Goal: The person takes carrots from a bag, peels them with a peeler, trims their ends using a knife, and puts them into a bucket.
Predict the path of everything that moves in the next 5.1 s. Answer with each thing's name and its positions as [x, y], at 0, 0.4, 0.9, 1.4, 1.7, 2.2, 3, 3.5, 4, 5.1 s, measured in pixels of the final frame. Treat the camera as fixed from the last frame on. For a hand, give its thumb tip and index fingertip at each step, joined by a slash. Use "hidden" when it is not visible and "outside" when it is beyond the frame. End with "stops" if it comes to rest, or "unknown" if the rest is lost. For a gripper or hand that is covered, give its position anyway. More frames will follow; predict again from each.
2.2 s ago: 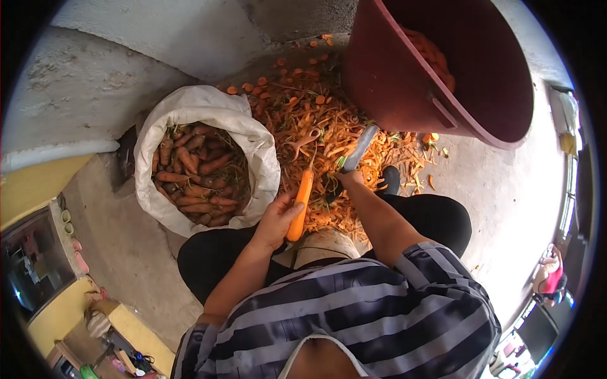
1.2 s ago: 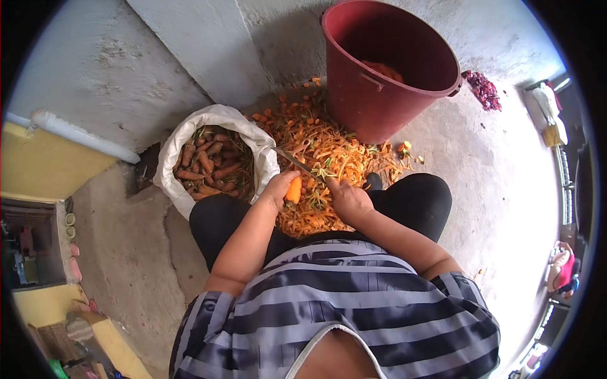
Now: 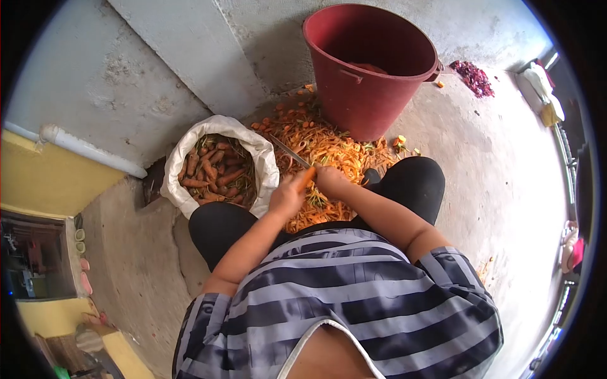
straight peeled carrot: [304, 179] [283, 175] [289, 184] [291, 178] [299, 162] [308, 172] [306, 173] [302, 165] [300, 172] hidden
large knife with black handle: [299, 160] [318, 148] [289, 167] [287, 161] [314, 140] [304, 150] [300, 156] [311, 151] [302, 162] [337, 169]
left hand: [305, 191]/[303, 172] [282, 166]/[289, 167] [286, 155]/[297, 159] [287, 160]/[297, 156] [303, 171]/[284, 164] [315, 182]/[303, 170] [315, 181]/[306, 168] [307, 173]/[292, 165] [304, 182]/[293, 174] [216, 168]/[216, 173]
right hand: [315, 177]/[319, 172] [322, 161]/[321, 158] [301, 190]/[311, 174] [294, 189]/[312, 163] [316, 155]/[319, 157] [311, 175]/[324, 164] [312, 167]/[318, 170] [313, 153]/[316, 172] [306, 170]/[321, 175] [321, 162]/[330, 176]

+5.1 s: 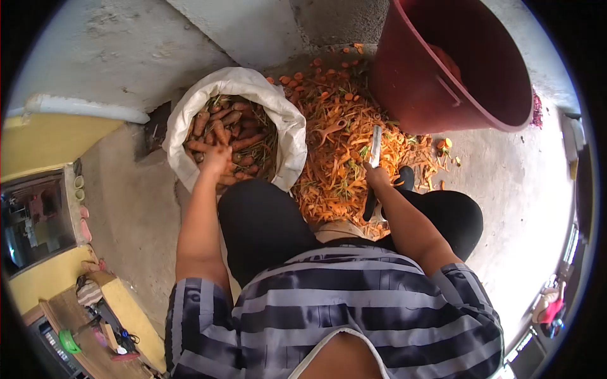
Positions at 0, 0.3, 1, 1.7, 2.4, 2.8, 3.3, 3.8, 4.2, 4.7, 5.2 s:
thick, slightly curved carrot: hidden hidden hidden [241, 156] [239, 123] [260, 131] [344, 245] [326, 254] [338, 256] [335, 245] [338, 247]
peach Y-shaped peeler: [331, 130] [331, 130] [326, 135] [366, 166] [359, 147] [377, 149] [365, 244] [446, 172] [352, 255] [389, 218] [427, 170]
left hand: [230, 148]/[230, 152] [243, 144]/[238, 142] [248, 148]/[245, 137] [251, 179]/[245, 168] [241, 136]/[235, 133] [246, 120]/[265, 126] [342, 222]/[365, 228] [316, 248]/[336, 240] [330, 235]/[351, 241] [323, 230]/[346, 234] [330, 239]/[348, 237]
right hand: [363, 162]/[368, 178] [362, 150]/[372, 158] [336, 134]/[338, 128] [363, 164]/[371, 157] [352, 143]/[356, 149] [375, 146]/[379, 148] [372, 253]/[376, 251] [460, 164]/[459, 169] [355, 263]/[361, 261] [399, 222]/[402, 218] [443, 165]/[442, 167]

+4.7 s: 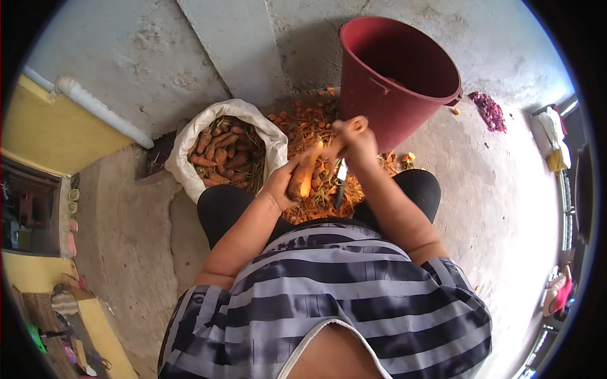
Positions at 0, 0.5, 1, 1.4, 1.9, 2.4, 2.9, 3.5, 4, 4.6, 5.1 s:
thick, slightly curved carrot: [305, 171] [308, 172] [311, 175] [313, 184] [312, 172] [309, 169] [314, 168] [316, 168] [315, 174] [311, 162] [308, 167]
peach Y-shaped peeler: [339, 143] [366, 125] [372, 124] [337, 141] [323, 166] [360, 121] [369, 123] [326, 161] [325, 165] [332, 144] [313, 156]
left hand: [295, 157]/[312, 162] [300, 160]/[314, 166] [305, 162]/[320, 170] [309, 165]/[324, 172] [306, 159]/[320, 163] [303, 158]/[320, 163] [306, 158]/[324, 163] [308, 159]/[323, 163] [310, 161]/[321, 162] [304, 153]/[320, 160] [301, 150]/[314, 149]
right hand: [337, 123]/[342, 128] [369, 109]/[372, 116] [377, 107]/[383, 115] [337, 121]/[341, 124] [320, 141]/[323, 147] [365, 103]/[368, 112] [372, 103]/[377, 112] [326, 130]/[334, 134] [319, 141]/[325, 144] [327, 119]/[336, 125] [306, 131]/[309, 135]

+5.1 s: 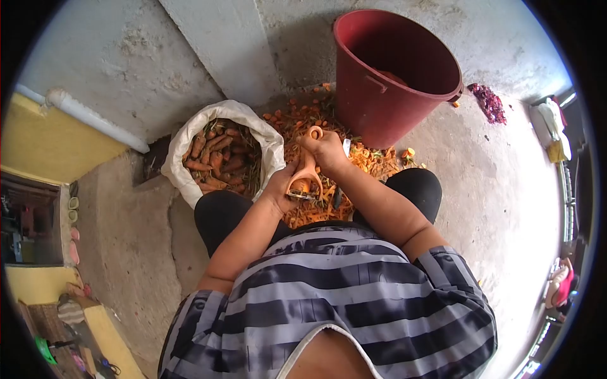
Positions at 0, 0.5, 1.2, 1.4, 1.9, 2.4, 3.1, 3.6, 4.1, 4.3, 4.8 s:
thick, slightly curved carrot: [303, 175] [307, 173] [306, 183] [311, 180] [315, 184] [314, 186] [313, 179] [311, 180] [287, 164] [290, 155] [291, 152]
peach Y-shaped peeler: [307, 165] [342, 146] [319, 160] [363, 119] [360, 118] [344, 126] [360, 118] [356, 119] [322, 147] stops
left hand: [295, 158]/[309, 156] [299, 162]/[316, 168] [299, 167]/[316, 172] [302, 168]/[318, 173] [308, 172]/[325, 178] [306, 170]/[322, 178] [302, 167]/[320, 173] [300, 165]/[320, 171] [286, 158]/[293, 161] [287, 150]/[293, 152] [291, 149]/[294, 149]
right hand: [299, 139]/[303, 142] [336, 121]/[341, 129] [315, 133]/[320, 138] [369, 97]/[370, 103] [364, 98]/[367, 103] [350, 103]/[353, 108] [362, 97]/[365, 105] [363, 99]/[364, 106] [343, 166]/[346, 169] [335, 173]/[346, 178] [331, 175]/[342, 178]

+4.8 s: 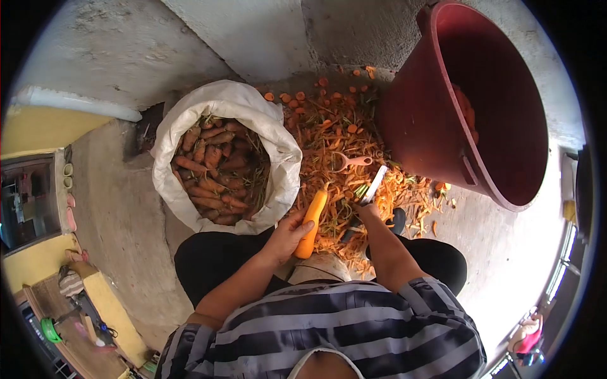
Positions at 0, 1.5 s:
thick, slightly curved carrot: [311, 223] [315, 271]
large knife with black handle: [370, 194] [340, 230]
left hand: [312, 222]/[316, 214] [316, 282]/[314, 260]
right hand: [353, 206]/[365, 208] [332, 273]/[344, 249]

